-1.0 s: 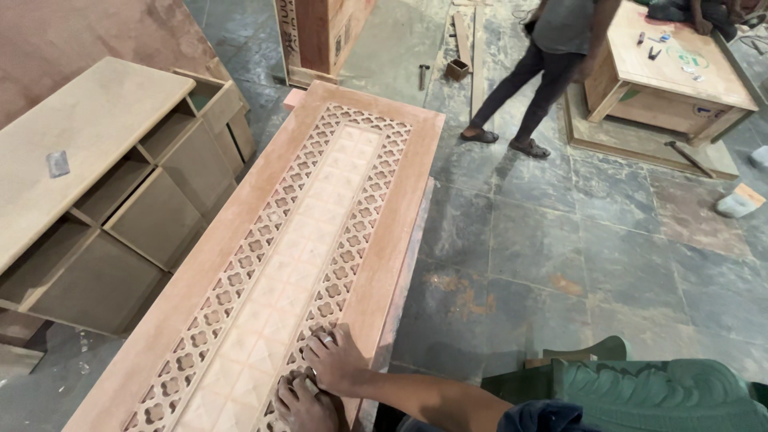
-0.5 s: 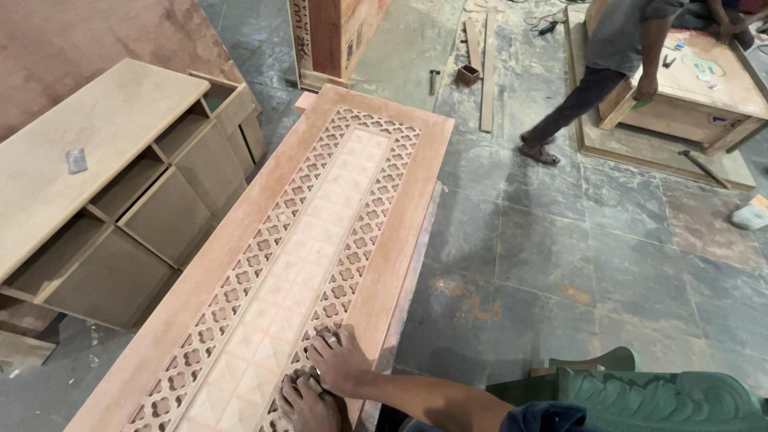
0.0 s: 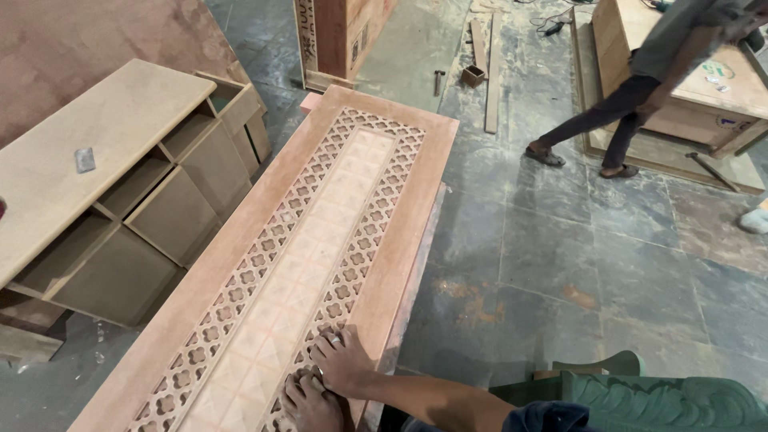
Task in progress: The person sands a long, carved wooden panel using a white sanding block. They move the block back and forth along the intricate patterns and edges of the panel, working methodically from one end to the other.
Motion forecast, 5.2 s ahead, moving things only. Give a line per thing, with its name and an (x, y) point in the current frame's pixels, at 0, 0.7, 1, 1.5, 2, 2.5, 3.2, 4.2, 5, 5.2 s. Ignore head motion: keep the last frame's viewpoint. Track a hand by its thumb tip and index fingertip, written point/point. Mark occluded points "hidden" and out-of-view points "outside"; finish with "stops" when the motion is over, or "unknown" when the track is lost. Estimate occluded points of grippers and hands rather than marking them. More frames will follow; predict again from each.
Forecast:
small white sanding block with dark edge: (334, 340) (333, 340) (334, 340) (334, 339) (331, 340) (334, 339) (335, 338) (334, 340) (326, 354) (328, 358)
left hand: (318, 377)/(308, 374) (318, 380)/(308, 376) (317, 380)/(307, 375) (317, 381)/(309, 376) (312, 370)/(306, 372) (307, 361)/(301, 362) (311, 366)/(305, 368) (310, 359)/(302, 359) (314, 374)/(306, 371) (311, 383)/(301, 375)
right hand: (324, 375)/(317, 352) (325, 374)/(317, 353) (321, 373)/(314, 351) (321, 372)/(313, 349) (321, 378)/(317, 353) (323, 379)/(317, 350) (323, 377)/(316, 350) (323, 373)/(317, 349) (335, 360)/(320, 347) (338, 362)/(323, 348)

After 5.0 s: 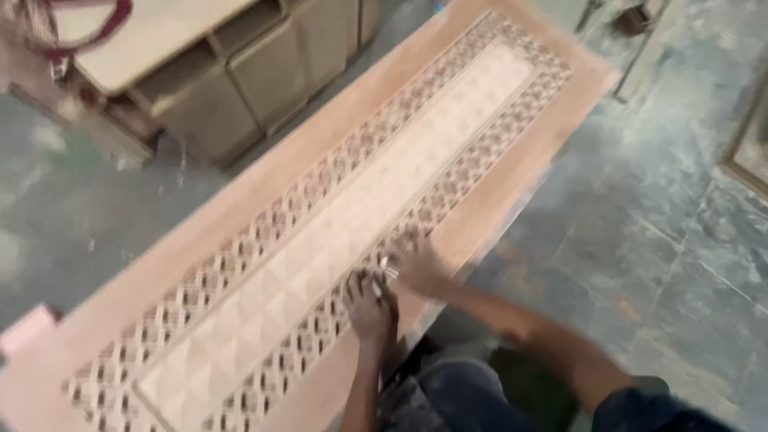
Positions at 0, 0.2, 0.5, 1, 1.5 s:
small white sanding block with dark edge: (388, 264) (388, 268) (412, 230) (397, 259) (405, 254)
right hand: (395, 272)/(384, 255) (396, 275)/(387, 257) (417, 239)/(405, 233) (411, 261)/(393, 258) (410, 261)/(395, 257)

